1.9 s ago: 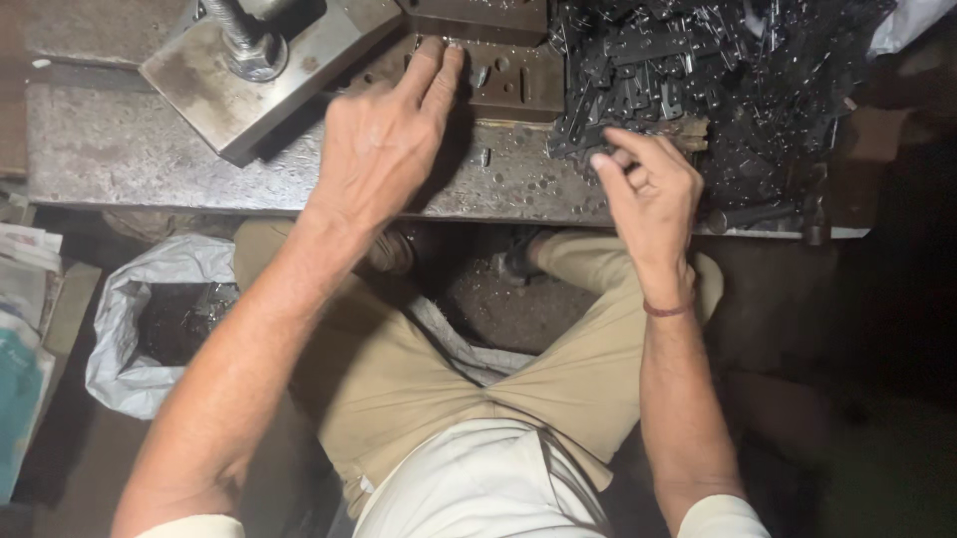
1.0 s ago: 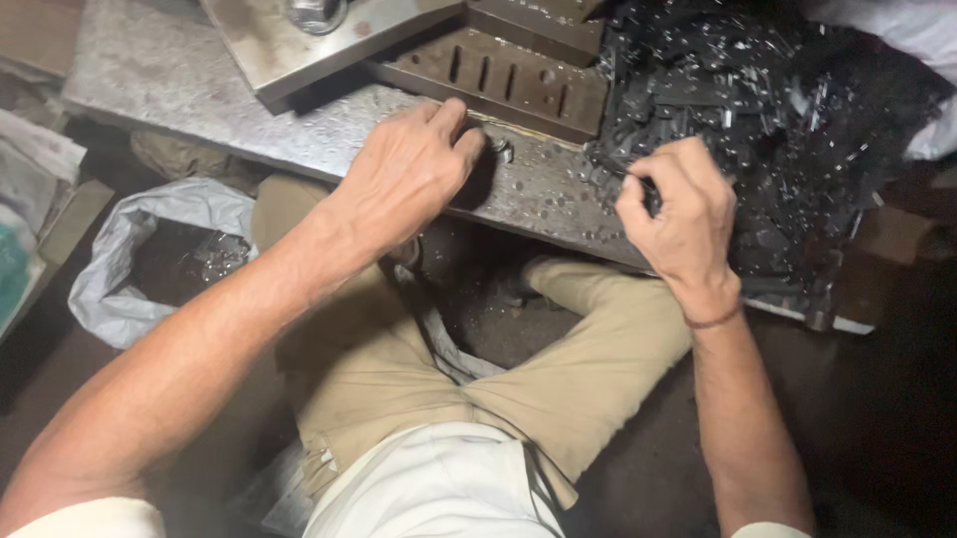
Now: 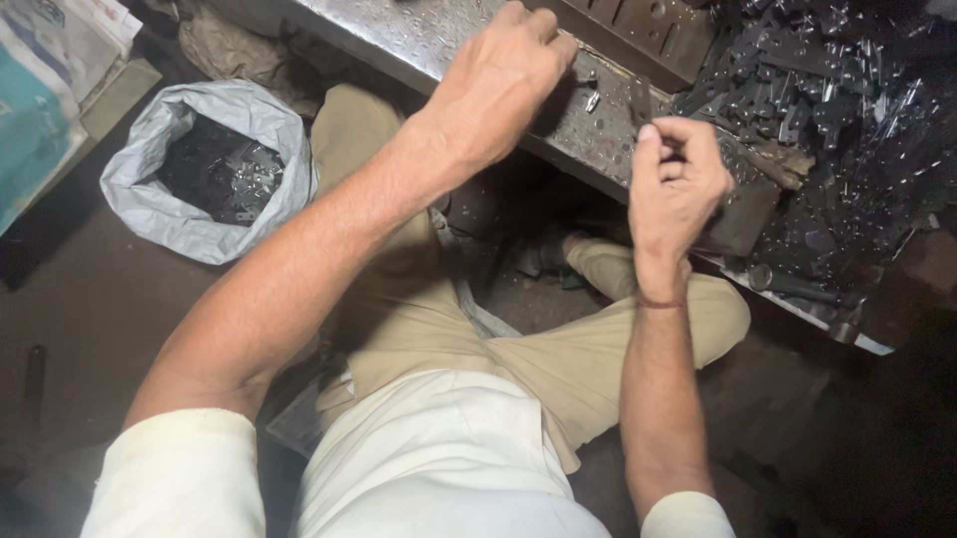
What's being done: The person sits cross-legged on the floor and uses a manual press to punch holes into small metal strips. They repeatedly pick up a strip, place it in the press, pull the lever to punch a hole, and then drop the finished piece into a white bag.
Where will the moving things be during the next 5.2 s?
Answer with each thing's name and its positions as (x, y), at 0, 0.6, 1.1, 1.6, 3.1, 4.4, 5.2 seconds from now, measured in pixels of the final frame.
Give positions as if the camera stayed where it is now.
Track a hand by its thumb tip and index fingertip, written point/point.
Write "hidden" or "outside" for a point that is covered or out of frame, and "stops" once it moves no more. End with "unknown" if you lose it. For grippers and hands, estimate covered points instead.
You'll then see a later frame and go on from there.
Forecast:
small punched metal strip: (640, 105) (663, 191) (588, 192) (533, 214) (541, 213) outside outside
left hand: (527, 82)/(555, 52) (226, 157)/(186, 112) (563, 204)/(584, 138) (510, 201)/(524, 189) (518, 195)/(538, 169) outside outside
right hand: (650, 131)/(657, 128) (655, 201)/(671, 183) (610, 215)/(614, 199) (565, 247)/(550, 233) (551, 256)/(552, 236) outside outside

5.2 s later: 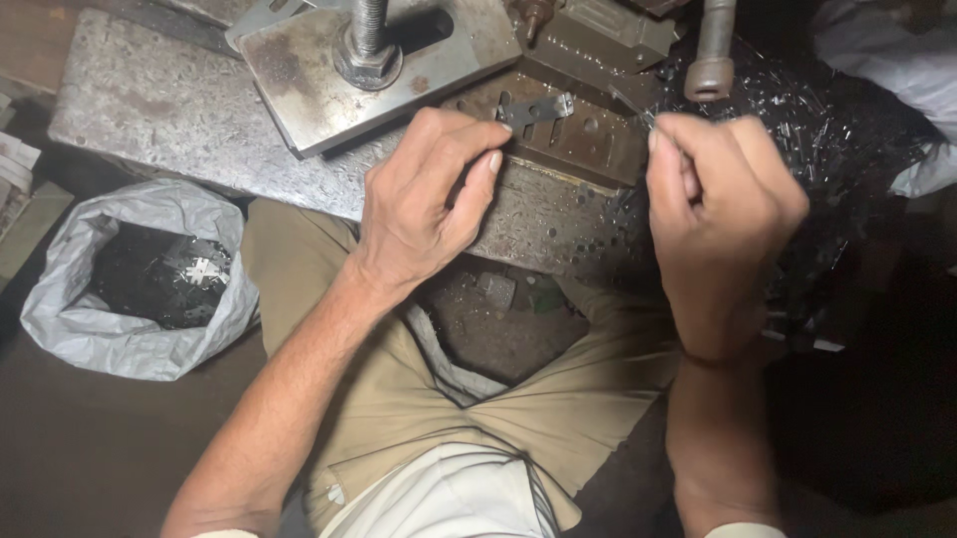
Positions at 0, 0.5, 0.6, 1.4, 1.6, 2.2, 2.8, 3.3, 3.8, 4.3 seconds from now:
small punched metal strip: (634, 111) (608, 154) (625, 92) (610, 15) (601, 8) outside hidden hidden hidden hidden
small punched metal strip: (535, 109) (573, 134) (584, 114) (573, 96) (571, 94) (563, 96) (548, 128) hidden hidden hidden
small punched metal strip: hidden hidden hidden hidden hidden hidden hidden hidden (638, 253) (489, 381)
left hand: (493, 151)/(498, 126) (587, 170)/(585, 97) (576, 149)/(568, 69) (550, 140)/(565, 98) (548, 141)/(562, 99) (522, 146)/(543, 99) (491, 180)/(527, 141) (207, 329)/(194, 317) (169, 301)/(125, 282) (476, 374)/(488, 336)
right hand: (661, 132)/(663, 120) (639, 171)/(655, 144) (664, 135)/(692, 114) (650, 31)/(667, 35) (632, 27)/(658, 33) (644, 42)/(677, 73) (667, 227)/(686, 229) (660, 265)/(675, 248) (646, 247)/(648, 251) (533, 408)/(528, 413)

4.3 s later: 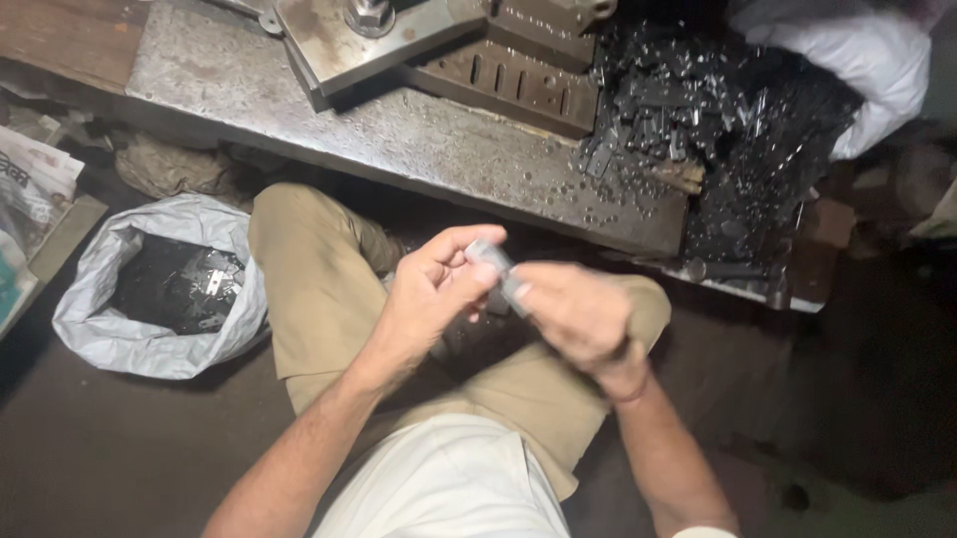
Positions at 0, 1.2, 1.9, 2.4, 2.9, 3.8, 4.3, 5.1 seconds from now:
small punched metal strip: hidden hidden hidden hidden (544, 69) hidden hidden (544, 96)
small punched metal strip: (498, 273) hidden outside (557, 88) (568, 35) outside outside hidden
left hand: (486, 271)/(495, 244) (516, 66)/(515, 21) (497, 52)/(498, 17) (530, 96)/(551, 49) (534, 86)/(550, 32) (521, 73)/(545, 14) (525, 76)/(553, 19) (506, 112)/(527, 64)
right hand: (538, 295)/(532, 283) outside (621, 15)/(623, 11) (577, 100)/(570, 84) (612, 56)/(630, 43) outside/(599, 11) outside/(586, 10) (620, 135)/(633, 112)

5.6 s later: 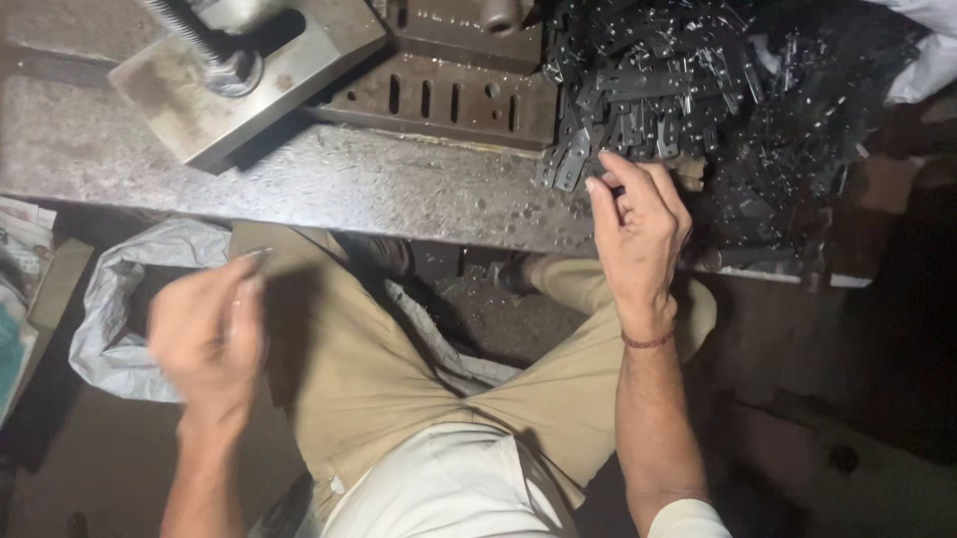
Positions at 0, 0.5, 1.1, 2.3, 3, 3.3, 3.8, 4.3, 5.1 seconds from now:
small punched metal strip: hidden hidden hidden hidden hidden (457, 7) (419, 38) stops
small punched metal strip: hidden (578, 156) (565, 135) outside outside (458, 64) (502, 95) (513, 91) (520, 42)
left hand: (251, 286)/(246, 270) (254, 298)/(239, 276) (470, 271)/(471, 235) (433, 67)/(415, 33) (393, 61)/(374, 29) (400, 83)/(384, 48) (458, 96)/(449, 64) (453, 94)/(437, 47) (416, 71)/(403, 24)
right hand: (593, 183)/(603, 156) (559, 211)/(572, 171) (534, 140)/(568, 121) (599, 0)/outside (457, 30)/(449, 24) (485, 101)/(474, 97) (532, 111)/(544, 91) (533, 89)/(540, 88) (534, 38)/(546, 19)

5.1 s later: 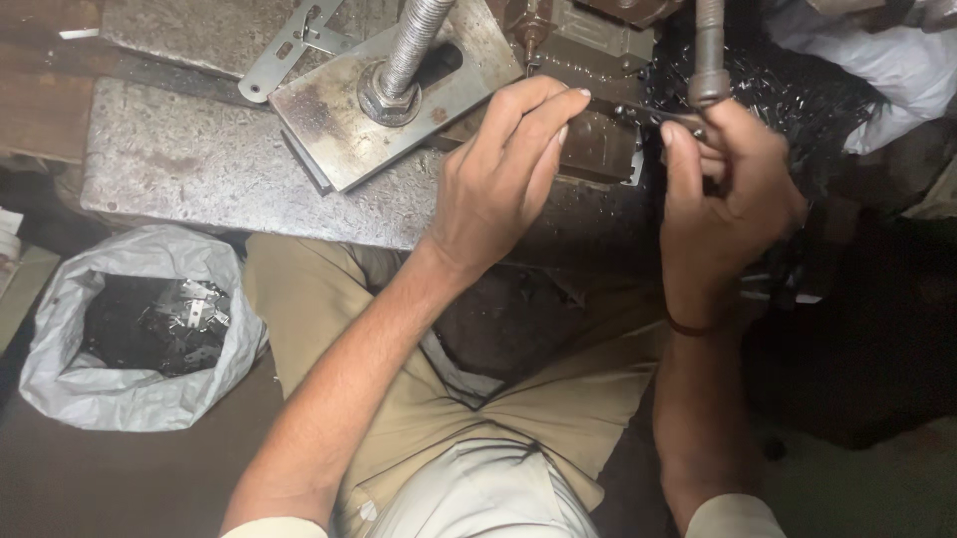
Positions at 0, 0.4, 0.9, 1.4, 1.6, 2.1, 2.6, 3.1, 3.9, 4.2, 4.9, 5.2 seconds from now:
small punched metal strip: (531, 66) (531, 66) (531, 66) (531, 66) (531, 66) (531, 66) (520, 87) hidden hidden hidden hidden hidden
small punched metal strip: (652, 115) (619, 160) (596, 43) (589, 34) (589, 35) (598, 28) hidden hidden hidden hidden hidden hidden
small punched metal strip: hidden hidden hidden hidden hidden hidden hidden hidden hidden hidden (699, 58) (683, 75)
left hand: (562, 126)/(578, 90) (588, 164)/(610, 131) (578, 148)/(601, 128) (575, 146)/(602, 122) (568, 145)/(610, 107) (557, 139)/(579, 97) (539, 142)/(554, 104) (403, 304)/(407, 291) (389, 334)/(387, 310) (604, 222)/(601, 208) (595, 154)/(578, 143) (594, 144)/(581, 137)
right hand: (676, 118)/(704, 110) (623, 168)/(645, 159) (637, 74)/(660, 74) (631, 47)/(636, 57) (628, 47)/(641, 68) (613, 46)/(628, 69) (645, 219)/(655, 220) (596, 233)/(627, 227) (715, 192)/(729, 194) (610, 235)/(614, 228) (686, 83)/(701, 68) (674, 85)/(692, 47)

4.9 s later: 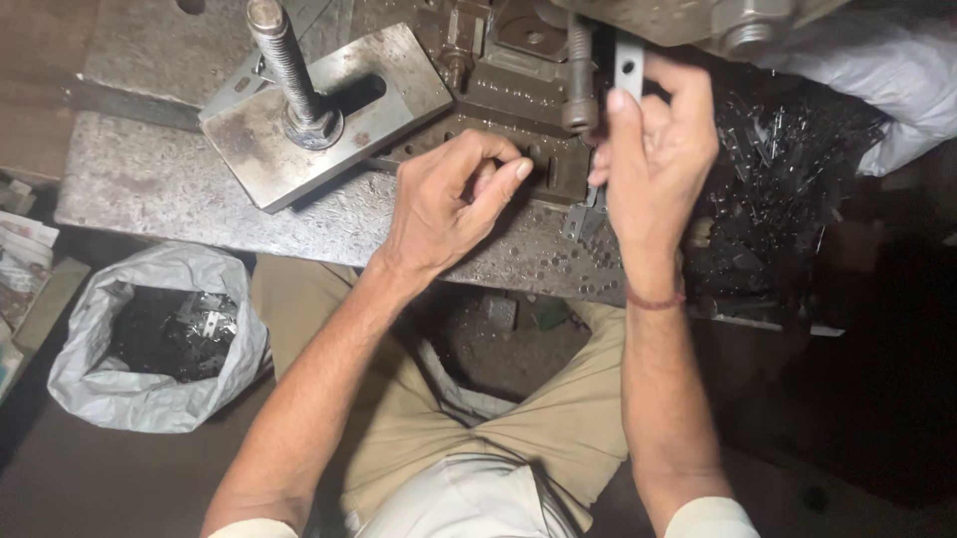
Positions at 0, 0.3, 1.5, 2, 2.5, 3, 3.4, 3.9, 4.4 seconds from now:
small punched metal strip: hidden hidden hidden hidden hidden hidden hidden (478, 250) (379, 335)
small punched metal strip: (628, 70) (614, 88) (552, 165) (531, 58) (529, 52) (532, 59) hidden hidden hidden
left hand: (523, 168)/(507, 159) (521, 159)/(507, 153) (522, 160)/(532, 129) (518, 156)/(521, 130) (519, 163)/(531, 128) (502, 162)/(522, 108) (473, 230)/(475, 200) (491, 280)/(478, 240) (379, 377)/(375, 370)
right hand: (618, 95)/(633, 79) (607, 98)/(618, 60) (568, 176)/(591, 157) (567, 72)/(587, 85) (549, 61)/(569, 77) (608, 152)/(623, 163) (637, 246)/(649, 238) (632, 258)/(639, 259) (641, 299)/(646, 300)

